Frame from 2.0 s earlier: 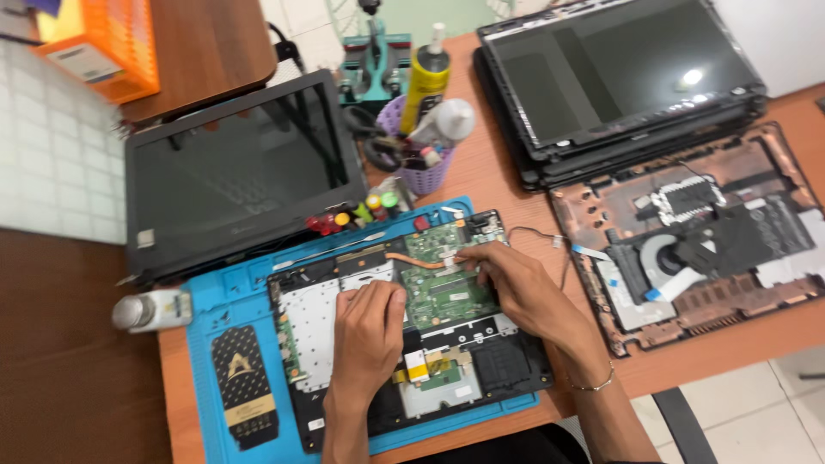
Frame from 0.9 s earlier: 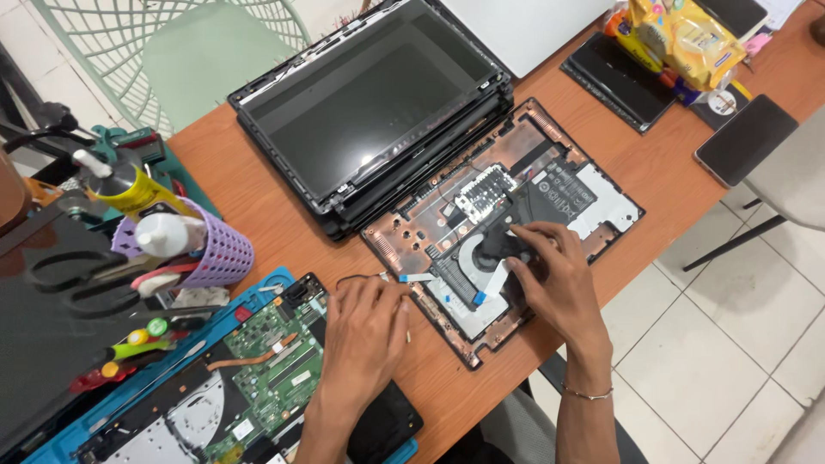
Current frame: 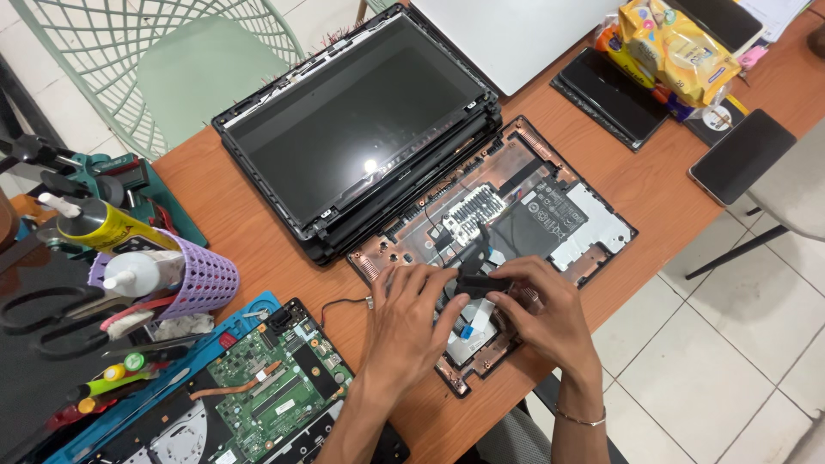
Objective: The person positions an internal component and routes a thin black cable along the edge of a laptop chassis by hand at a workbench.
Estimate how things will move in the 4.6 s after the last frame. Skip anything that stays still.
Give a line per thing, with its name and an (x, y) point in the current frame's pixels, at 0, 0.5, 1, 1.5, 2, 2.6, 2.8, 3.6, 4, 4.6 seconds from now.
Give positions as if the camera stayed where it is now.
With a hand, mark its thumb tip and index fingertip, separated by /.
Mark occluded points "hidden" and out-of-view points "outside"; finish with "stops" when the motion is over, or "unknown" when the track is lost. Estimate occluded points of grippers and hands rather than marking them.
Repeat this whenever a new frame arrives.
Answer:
black speaker module with white label: (483, 284) (462, 303) (415, 326) (385, 364) (340, 364) (319, 377) (312, 387) outside outside outside
black speaker module with narrow arm: (473, 255) (454, 274) (396, 292) (334, 327) (301, 400) (306, 434) (304, 438) outside (298, 454) (302, 455)
left hand: (464, 299)/(453, 272) (438, 287)/(439, 281) (380, 314)/(380, 303) (320, 350)/(319, 342) (289, 422)/(291, 407) (296, 445)/(288, 437) (295, 447)/(287, 437) outside outside outside
right hand: (490, 296)/(494, 273) (467, 311)/(466, 295) (431, 334)/(426, 317) (408, 361)/(402, 352) (366, 357)/(356, 300) (340, 373)/(332, 306) (334, 381)/(326, 312) (314, 444)/(281, 401) (339, 437)/(320, 416) (340, 438)/(321, 414)

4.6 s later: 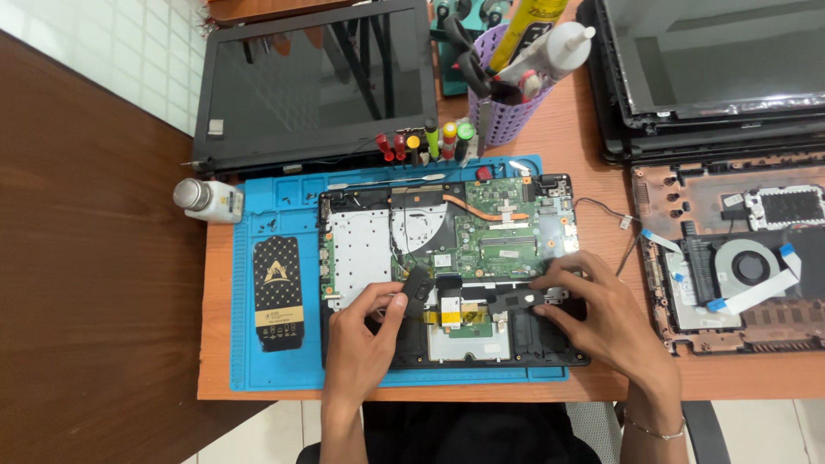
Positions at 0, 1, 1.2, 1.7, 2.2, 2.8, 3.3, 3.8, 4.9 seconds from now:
black speaker module with white label: (415, 291) (328, 330) (326, 338) (336, 334) (340, 331) stops
black speaker module with narrow arm: (516, 300) (493, 303) (483, 298) (484, 289) stops
left hand: (402, 299)/(400, 290) (315, 339)/(312, 329) (310, 344)/(309, 338) (320, 343)/(322, 337) (318, 337)/(322, 339) (323, 335)/(320, 341) stops
right hand: (537, 314)/(537, 284) (511, 317)/(509, 286) (489, 308)/(486, 270) (366, 342)/(355, 308) (360, 346)/(353, 308) (349, 359)/(347, 314) stops

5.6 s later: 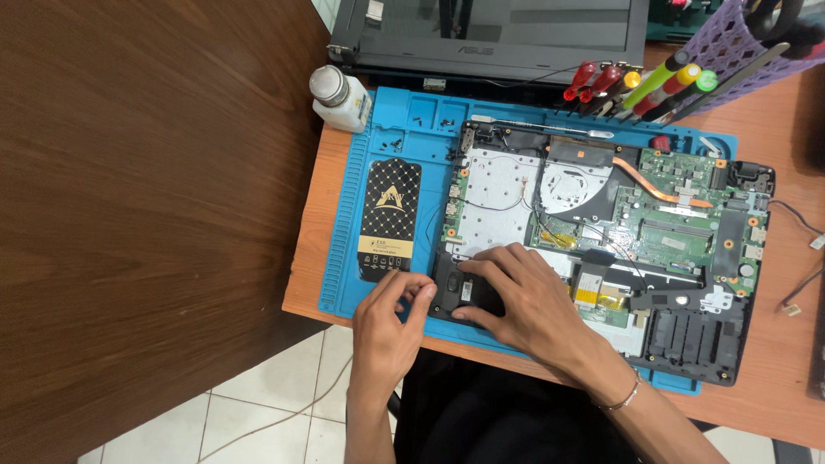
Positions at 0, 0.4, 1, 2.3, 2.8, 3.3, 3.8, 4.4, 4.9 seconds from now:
left hand: (432, 286)/(427, 286) (433, 291)/(425, 294) (435, 293)/(427, 296) (439, 288)/(430, 291) (430, 296)/(430, 288) (437, 301)/(432, 286) (437, 300)/(434, 287) (438, 302)/(430, 288) (417, 272)/(433, 272)
right hand: (457, 317)/(466, 265) (466, 317)/(462, 274) (465, 316)/(460, 276) (460, 325)/(467, 270) (459, 320)/(468, 269) (459, 322)/(468, 270) (462, 324)/(472, 274) (461, 316)/(470, 280) (468, 304)/(463, 269)

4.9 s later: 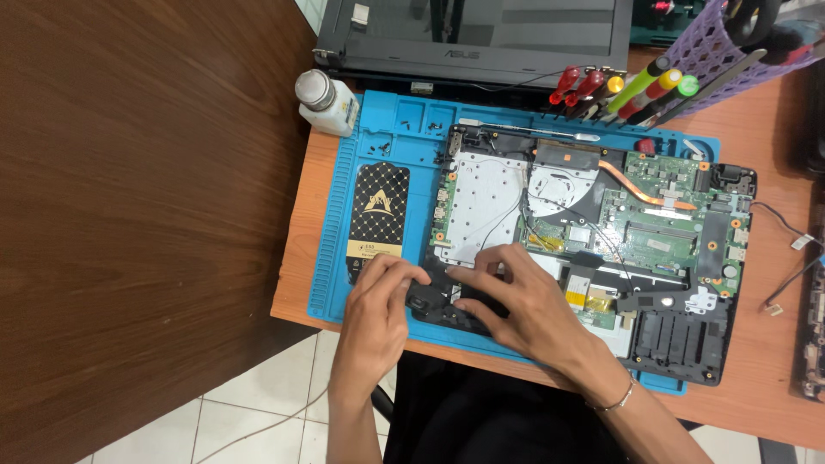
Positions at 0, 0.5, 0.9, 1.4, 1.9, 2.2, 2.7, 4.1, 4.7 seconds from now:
black speaker module with white label: (431, 302) (443, 291) stops
left hand: (406, 277)/(422, 277) (441, 257)/(431, 253) (440, 258)/(437, 254) (450, 267)/(439, 257) (427, 282)/(421, 265) (426, 280)/(423, 263) (432, 307)/(435, 288) (428, 360)/(448, 328) (417, 350)/(449, 320)
right hand: (458, 308)/(452, 273) (463, 317)/(455, 308) (468, 320)/(468, 311) (466, 326)/(472, 318) (462, 328)/(468, 319) (459, 330)/(467, 317) (468, 331)/(459, 313) (480, 320)/(481, 305) (488, 348)/(489, 335)

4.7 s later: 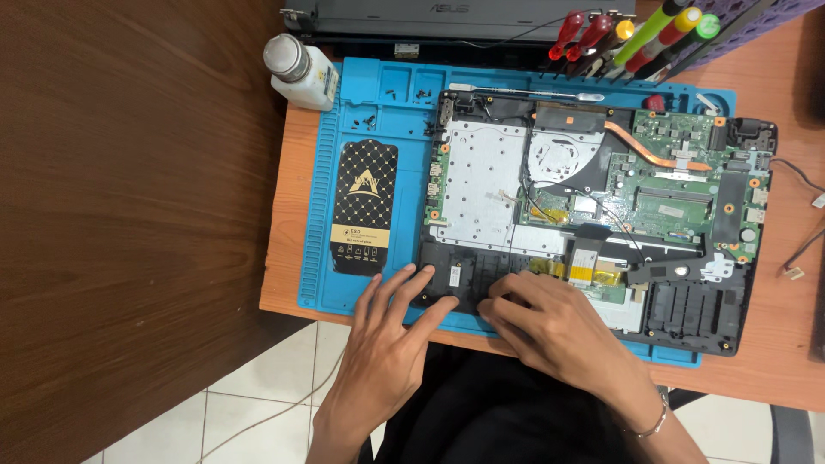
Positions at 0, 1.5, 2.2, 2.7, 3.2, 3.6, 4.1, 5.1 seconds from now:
left hand: (418, 333)/(451, 300) (409, 337)/(445, 305) (425, 330)/(451, 301) (424, 337)/(455, 305) (418, 340)/(452, 303) (425, 337)/(456, 306) (425, 335)/(457, 306) (438, 344)/(461, 305)
right hand: (493, 328)/(494, 314) (475, 295)/(480, 284) (483, 325)/(481, 307) (481, 326)/(483, 313) (484, 331)/(475, 313) (494, 319)/(481, 292) (490, 304)/(482, 285) (468, 286)/(467, 268)

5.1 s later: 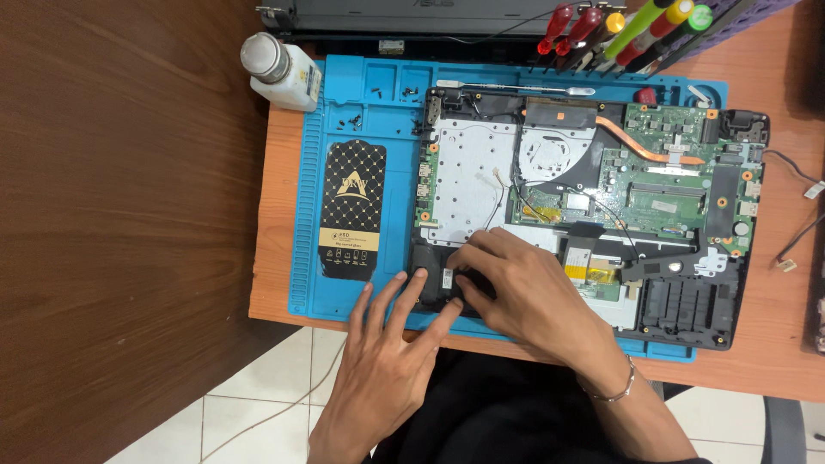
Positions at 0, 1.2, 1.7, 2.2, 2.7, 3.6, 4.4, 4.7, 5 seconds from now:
left hand: (434, 345)/(456, 305) (439, 345)/(455, 301) (436, 343)/(455, 299) (434, 344)/(454, 301) (435, 342)/(456, 300) (426, 339)/(457, 297) (434, 339)/(458, 299) (438, 342)/(459, 299) (441, 330)/(448, 287)
right hand: (463, 287)/(461, 268) (455, 277)/(452, 265) (467, 289)/(462, 277) (480, 289)/(474, 275) (485, 296)/(484, 280) (476, 304)/(471, 285) (476, 278)/(463, 251) (488, 281)/(478, 258) (479, 268)/(474, 248)

